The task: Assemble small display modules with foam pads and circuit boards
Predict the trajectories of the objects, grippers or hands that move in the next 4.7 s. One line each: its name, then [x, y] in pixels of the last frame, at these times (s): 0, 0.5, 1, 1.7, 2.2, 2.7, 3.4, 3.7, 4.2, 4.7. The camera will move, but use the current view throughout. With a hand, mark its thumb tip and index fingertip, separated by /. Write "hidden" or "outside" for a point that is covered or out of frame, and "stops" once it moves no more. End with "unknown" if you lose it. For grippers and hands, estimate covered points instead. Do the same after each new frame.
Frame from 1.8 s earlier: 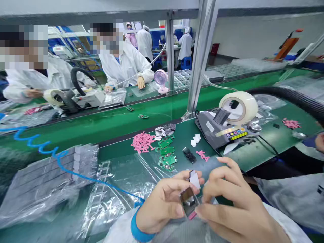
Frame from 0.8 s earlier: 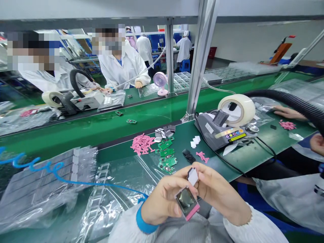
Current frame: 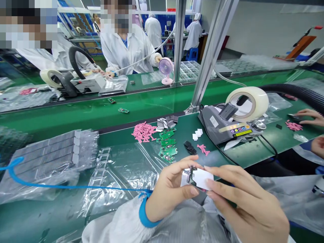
display module with pink strip: [195, 178] [189, 178] [192, 176] [202, 184] [207, 188] [210, 187] [202, 168] [199, 163] [194, 160] [196, 163]
white backlight pad with black edge: [201, 178] [188, 176] [191, 172] [200, 182] [206, 185] [204, 185] hidden hidden hidden hidden
piece of clear tape: hidden hidden hidden hidden hidden hidden hidden [237, 138] [229, 152] [249, 178]
left hand: [202, 193]/[201, 168] [193, 190]/[197, 173] [191, 185]/[194, 165] [200, 194]/[213, 190] [209, 198]/[218, 200] [210, 194]/[211, 193] [198, 166]/[195, 173] [196, 158]/[194, 161] [188, 158]/[193, 157] [188, 158]/[195, 160]
right hand: [215, 190]/[208, 190] [197, 196]/[186, 183] [200, 193]/[200, 170] [208, 190]/[211, 180] [214, 192]/[214, 191] [234, 210]/[216, 182] [248, 138]/[245, 137] [245, 133]/[241, 132] [244, 160]/[235, 156] [252, 181]/[251, 184]

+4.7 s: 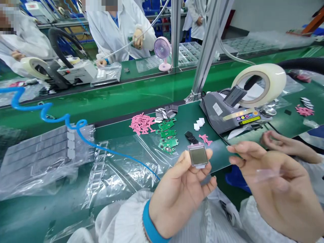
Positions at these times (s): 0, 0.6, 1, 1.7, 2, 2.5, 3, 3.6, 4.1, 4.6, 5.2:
display module with pink strip: [198, 156] [203, 158] [202, 157] [204, 176] [208, 184] [214, 192] [205, 192] [152, 162] [151, 162] [191, 191] [198, 196]
white backlight pad with black edge: hidden hidden hidden [203, 174] [207, 183] [211, 189] hidden hidden [151, 161] hidden hidden
piece of clear tape: [267, 175] [212, 156] hidden hidden hidden hidden hidden hidden hidden hidden hidden
green circuit board: hidden hidden hidden hidden hidden hidden hidden [167, 144] [175, 145] [186, 178] [192, 187]
left hand: [189, 150]/[197, 153] [194, 152]/[202, 151] [193, 151]/[200, 150] [209, 188]/[197, 186] [212, 190]/[202, 202] [212, 200]/[204, 202] [203, 197]/[192, 199] [150, 164]/[150, 170] [161, 165]/[158, 153] [209, 206]/[200, 178] [217, 210]/[196, 189]
right hand: [272, 179]/[269, 181] [211, 162]/[213, 163] [210, 159]/[213, 163] [213, 171]/[207, 176] [217, 176]/[212, 187] [216, 193]/[218, 188] [208, 191]/[206, 190] [171, 152]/[169, 146] [184, 142]/[180, 140] [211, 187]/[199, 187] [221, 198]/[205, 190]

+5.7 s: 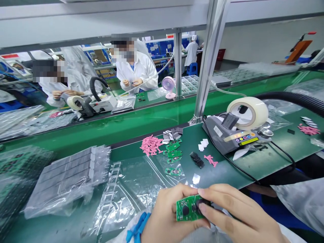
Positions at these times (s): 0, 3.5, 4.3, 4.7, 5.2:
green circuit board: [191, 208] [115, 126] [115, 126] [115, 126] hidden
clear plastic display frame: hidden hidden [184, 164] [192, 163] [218, 163]
dark square display panel: hidden hidden [200, 150] [207, 166] [234, 178]
right hand: [215, 219]/[200, 212] [184, 162]/[184, 158] [193, 149]/[190, 145] [207, 170]/[199, 162] [236, 183]/[231, 171]

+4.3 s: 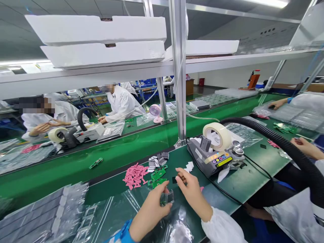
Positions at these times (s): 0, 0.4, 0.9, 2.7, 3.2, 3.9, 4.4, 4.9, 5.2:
clear plastic display frame: [168, 198] [173, 196] [199, 192] hidden hidden outside outside outside outside
dark square display panel: [182, 178] [183, 198] [214, 208] hidden hidden outside [138, 237] [149, 230] [153, 227]
left hand: [169, 206]/[169, 183] [175, 195]/[173, 177] [195, 184]/[200, 185] [304, 214]/[307, 216] [288, 212]/[285, 210] outside outside outside outside
right hand: [175, 178]/[173, 174] [182, 204]/[176, 195] [215, 216]/[211, 200] unknown

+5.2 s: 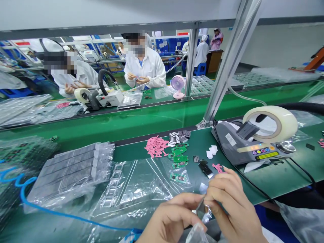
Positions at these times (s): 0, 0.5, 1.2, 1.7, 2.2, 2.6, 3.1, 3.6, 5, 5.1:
clear plastic display frame: [196, 235] [193, 232] [204, 231] [188, 233] [188, 240] outside outside hidden [194, 209] [190, 210]
dark square display panel: [200, 206] [197, 206] [204, 201] [206, 209] [210, 226] [213, 224] [214, 215] [214, 214] [210, 215] [201, 212]
left hand: outside/[206, 236] outside/[201, 223] outside/[212, 222] [187, 230]/[202, 226] outside outside outside outside [197, 226]/[196, 199] [197, 221]/[194, 198]
right hand: [209, 197]/[208, 208] [209, 202]/[208, 211] [207, 210]/[204, 193] [222, 231]/[205, 196] outside/[211, 206] [217, 210]/[221, 219] [219, 205]/[221, 216] [221, 205]/[220, 219] [209, 224]/[214, 209] [204, 222]/[211, 211]

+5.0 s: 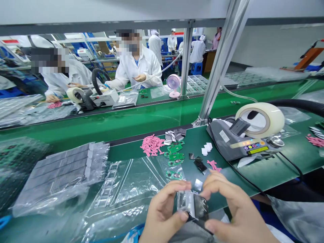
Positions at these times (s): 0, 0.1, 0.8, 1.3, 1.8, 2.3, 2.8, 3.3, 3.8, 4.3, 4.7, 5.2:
clear plastic display frame: [185, 203] [182, 204] [184, 196] [184, 200] [167, 193] [155, 192] [163, 193] [195, 217] [195, 216] [198, 202] [181, 185] [176, 190]
dark square display panel: [200, 208] [193, 206] [187, 197] [184, 200] [167, 193] [155, 192] [163, 193] [194, 216] [194, 215] [197, 201] [181, 184] [176, 190]
white backlight pad with black edge: hidden hidden hidden [206, 151] [206, 151] [205, 150] [205, 150] [204, 194] [211, 202] [209, 190] [196, 177] [192, 179]
left hand: [188, 219]/[187, 193] [189, 215]/[185, 193] [186, 204]/[184, 193] [187, 209]/[185, 192] [164, 188]/[173, 185] [150, 189]/[160, 183] [160, 190]/[168, 184] [190, 222]/[201, 206] [192, 224]/[202, 208] [196, 209]/[203, 197] [176, 184]/[183, 178] [170, 189]/[179, 182]
right hand: [199, 216]/[205, 202] [195, 216]/[202, 204] [191, 207]/[198, 200] [186, 213]/[189, 188] [199, 162]/[201, 164] [191, 156]/[192, 152] [200, 149]/[201, 147] [200, 184]/[202, 189] [206, 189]/[197, 184] [203, 179]/[199, 185] [207, 192]/[203, 200] [209, 163]/[212, 162]

